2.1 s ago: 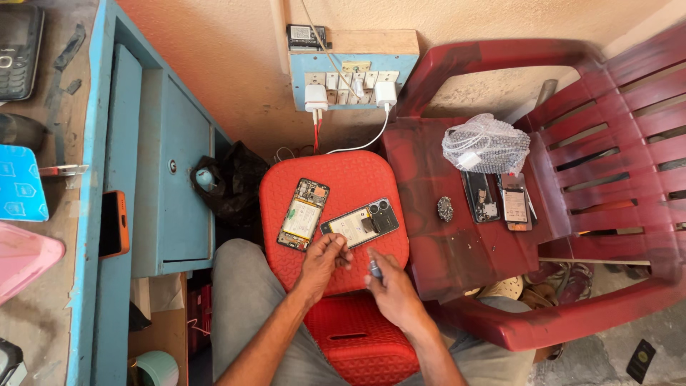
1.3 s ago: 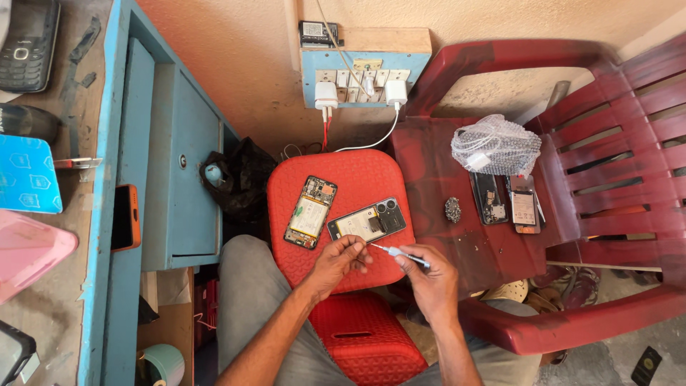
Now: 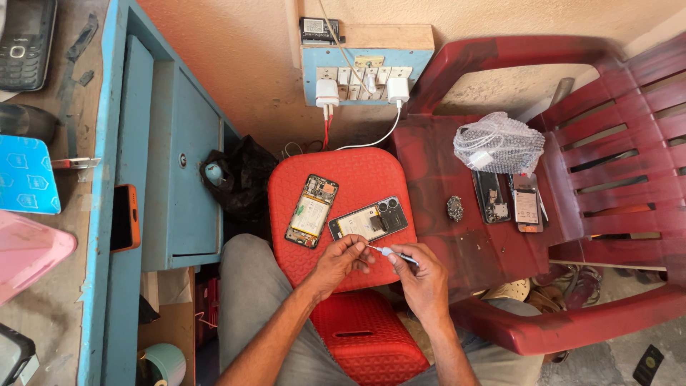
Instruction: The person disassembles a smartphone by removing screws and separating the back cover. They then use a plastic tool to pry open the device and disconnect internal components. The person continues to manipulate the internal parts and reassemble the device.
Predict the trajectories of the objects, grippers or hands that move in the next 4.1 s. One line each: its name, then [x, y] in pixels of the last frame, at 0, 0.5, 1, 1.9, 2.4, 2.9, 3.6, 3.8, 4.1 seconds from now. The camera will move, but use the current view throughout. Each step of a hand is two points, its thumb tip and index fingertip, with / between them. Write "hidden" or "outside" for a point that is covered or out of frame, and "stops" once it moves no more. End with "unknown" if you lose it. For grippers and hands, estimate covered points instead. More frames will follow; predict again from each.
small blue precision screwdriver: [393, 254] [413, 231] [412, 196] [400, 190] hidden hidden hidden hidden hidden
left hand: [360, 244]/[368, 247] [358, 247]/[360, 236] [364, 260]/[367, 239] [366, 260]/[367, 238] [365, 260]/[367, 238] [363, 261]/[367, 240] stops
right hand: [392, 256]/[392, 247] [410, 231]/[411, 223] [408, 197]/[406, 193] [398, 193]/[405, 188] [396, 194]/[402, 181] [397, 191]/[402, 180] [398, 187]/[402, 177] stops

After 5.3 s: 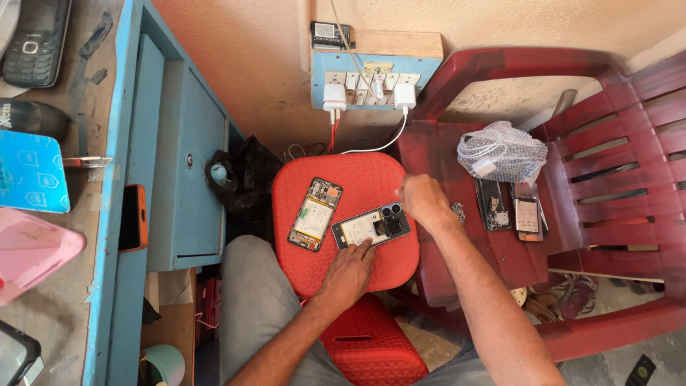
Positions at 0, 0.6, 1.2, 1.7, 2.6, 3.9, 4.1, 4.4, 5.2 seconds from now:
small blue precision screwdriver: hidden [495, 205] [481, 218] [477, 211] [485, 252] [469, 241] [463, 237] [460, 235] [394, 258]
left hand: [367, 266]/[370, 245] [370, 264]/[370, 247] [370, 263]/[372, 247] [370, 263]/[373, 247] [370, 263]/[372, 247] [367, 263]/[371, 247] [366, 264]/[371, 247] [365, 264]/[371, 247] [375, 252]/[382, 256]
right hand: [399, 196]/[408, 187] [492, 181]/[494, 172] [468, 215]/[468, 222] [465, 211]/[469, 214] [473, 252]/[473, 252] [459, 242]/[465, 243] [457, 239]/[468, 245] [454, 241]/[466, 245] [387, 254]/[390, 253]

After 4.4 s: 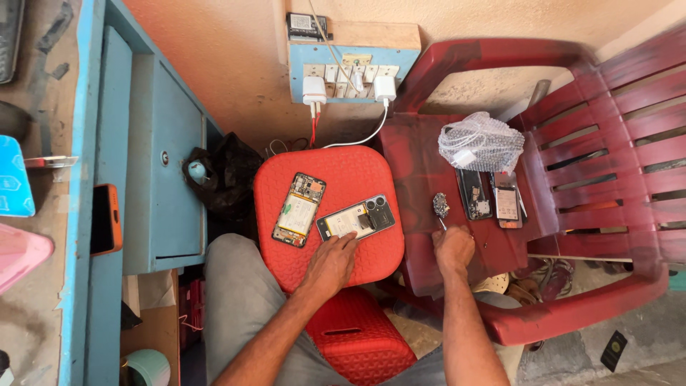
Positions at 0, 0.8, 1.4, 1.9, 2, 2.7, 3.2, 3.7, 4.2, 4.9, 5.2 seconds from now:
small blue precision screwdriver: [443, 225] [377, 249] [368, 255] [376, 254] [377, 256] [372, 252] [347, 240] [332, 229] hidden hidden hidden
left hand: [350, 257]/[354, 240] [358, 245]/[366, 248] [351, 243]/[355, 251] [343, 236]/[350, 240] [342, 235]/[349, 238] [342, 235]/[351, 236] [350, 269]/[351, 248] [353, 272]/[352, 268] stops
right hand: [437, 231]/[449, 235] [371, 246]/[374, 245] [356, 251]/[359, 245] [372, 260]/[376, 247] [373, 258]/[376, 248] [367, 255]/[371, 242] [349, 245]/[347, 237] [334, 233]/[334, 227] [331, 234]/[331, 229] [327, 227]/[328, 224] [329, 225]/[327, 220]

